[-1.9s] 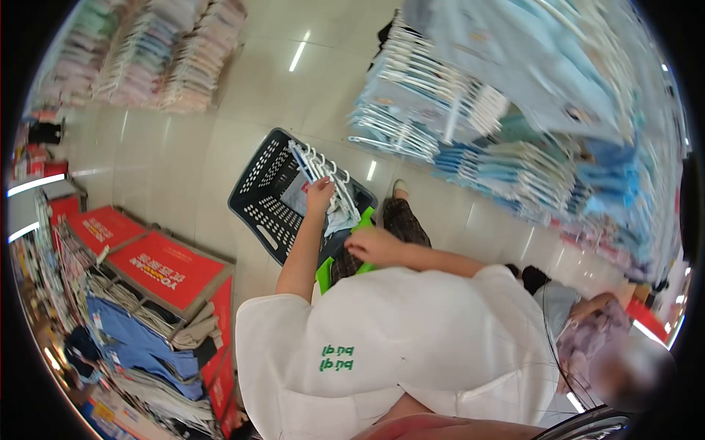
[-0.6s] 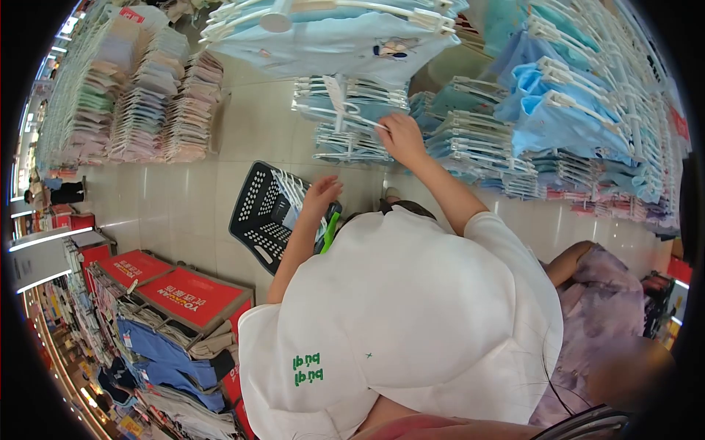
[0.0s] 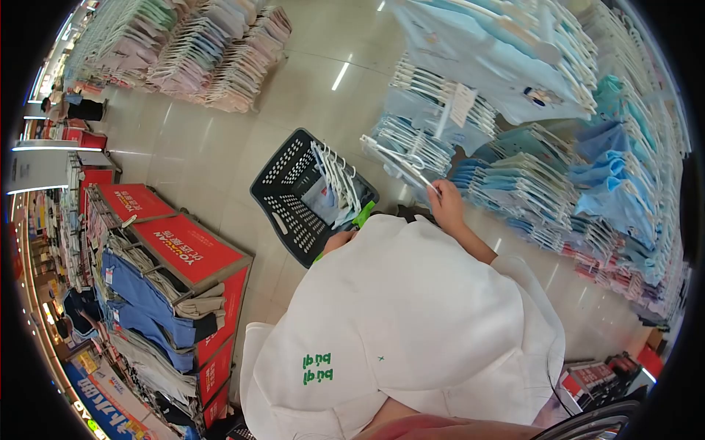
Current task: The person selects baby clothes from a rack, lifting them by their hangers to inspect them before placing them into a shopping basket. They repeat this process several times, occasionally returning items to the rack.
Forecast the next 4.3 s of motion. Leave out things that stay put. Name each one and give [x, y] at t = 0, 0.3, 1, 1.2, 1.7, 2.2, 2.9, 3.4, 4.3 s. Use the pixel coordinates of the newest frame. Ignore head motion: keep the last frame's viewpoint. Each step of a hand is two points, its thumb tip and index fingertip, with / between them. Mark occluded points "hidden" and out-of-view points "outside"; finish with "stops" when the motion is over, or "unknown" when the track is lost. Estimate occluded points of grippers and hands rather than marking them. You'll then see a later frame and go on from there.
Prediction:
black shopping basket with green handle: [308, 198] [282, 170] [255, 105] [249, 89] [252, 76] [270, 71] [289, 77] [289, 96] [309, 142]
pale blue underwear on hanger: [399, 167] [335, 156] [293, 104] [287, 103] [287, 88] [305, 82] [317, 82] [322, 97] [347, 147]
left hand: [361, 239]/[354, 231] [334, 213]/[327, 203] [289, 138]/[290, 137] [278, 121]/[280, 120] [276, 99]/[278, 99] [293, 90]/[297, 89] [291, 96]/[284, 111] [292, 116]/[279, 137] [320, 181]/[304, 203]
right hand: [430, 189]/[435, 189] [362, 172]/[368, 172] [296, 111]/[301, 111] [284, 112]/[289, 112] [279, 95]/[282, 97] [300, 90]/[303, 94] [311, 93]/[317, 95] [320, 112]/[326, 110] [344, 168]/[349, 164]

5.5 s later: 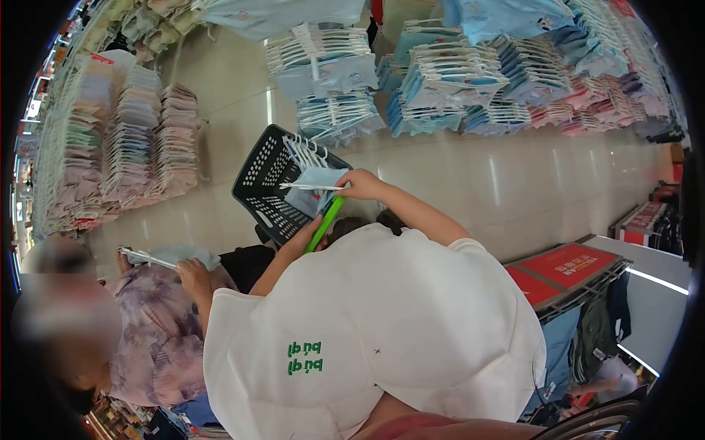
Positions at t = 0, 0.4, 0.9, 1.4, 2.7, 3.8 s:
black shopping basket with green handle: [284, 187] [295, 195] [307, 204] stops
pale blue underwear on hanger: [316, 181] [359, 166] [391, 140] [360, 106] [324, 76] [324, 77]
left hand: [323, 219]/[327, 241] [200, 271]/[196, 270] [202, 265]/[195, 270] [337, 179]/[330, 185] [306, 102]/[293, 83] [308, 180]/[309, 184]
right hand: [340, 195]/[338, 189] [402, 169]/[397, 164] [434, 148]/[429, 143] [408, 104]/[404, 100] [360, 71]/[356, 55] [442, 201]/[442, 202]

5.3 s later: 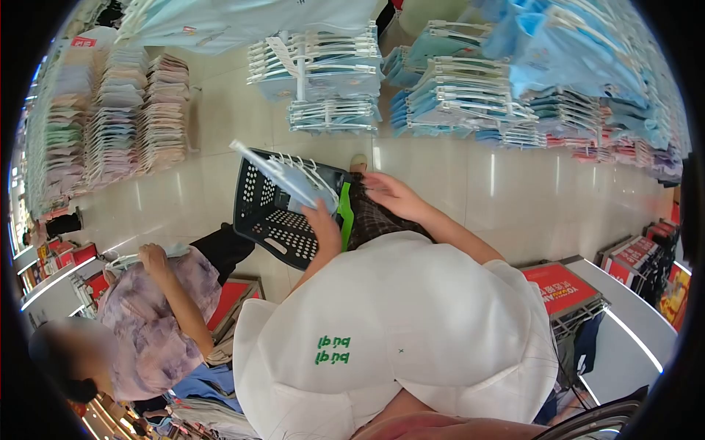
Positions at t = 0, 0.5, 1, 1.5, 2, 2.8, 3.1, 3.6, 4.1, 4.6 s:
periwinkle cartoon underwear on hanger: [282, 180] [367, 164] [432, 152] [424, 154] [403, 145] [315, 116] [318, 115] [309, 93] [320, 91] [320, 91]
left hand: [314, 198]/[309, 197] [389, 213]/[366, 191] [385, 156]/[373, 129] [376, 140]/[365, 123] [350, 140]/[331, 123] [266, 119]/[254, 115] [270, 121]/[258, 116] [266, 106]/[256, 105] [295, 169]/[282, 166] [305, 176]/[299, 180]
right hand: [370, 193]/[365, 177] [407, 196]/[398, 179] [494, 172]/[483, 153] [499, 152]/[505, 144] [471, 143]/[482, 136] [358, 104]/[363, 98] [368, 116]/[373, 109] [350, 83]/[356, 78] [390, 144]/[385, 128] [438, 226]/[439, 220]

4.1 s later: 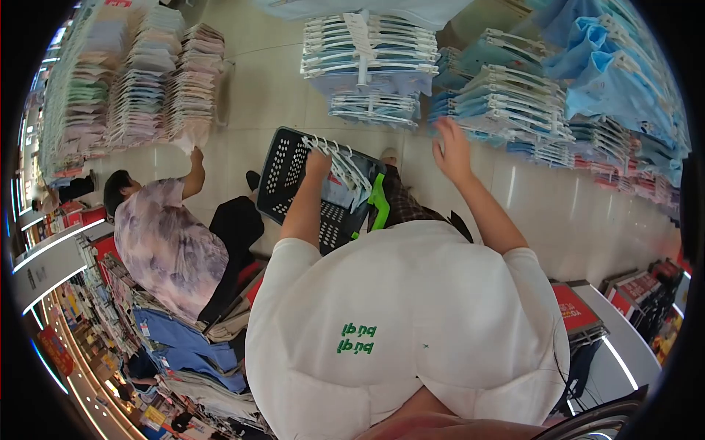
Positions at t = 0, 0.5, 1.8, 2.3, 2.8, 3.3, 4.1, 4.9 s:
periwinkle cartoon underwear on hanger: hidden [330, 169] [323, 171] [391, 138] [414, 151] [366, 88] [372, 84] [372, 84]
cream white underwear on hanger: hidden hidden hidden hidden hidden hidden [335, 170] [316, 158]
left hand: [332, 153]/[318, 149] [339, 162]/[331, 165] [326, 169]/[328, 171] [435, 217]/[427, 199] [371, 154]/[359, 131] [321, 95]/[314, 86] [334, 158]/[323, 158] [304, 152]/[302, 157]
right hand: [439, 141]/[436, 125] [464, 230]/[466, 224] [443, 195]/[444, 191] [415, 190]/[409, 174] [476, 186]/[463, 177] [426, 90]/[422, 83] [464, 186]/[459, 176] [460, 218]/[458, 213]

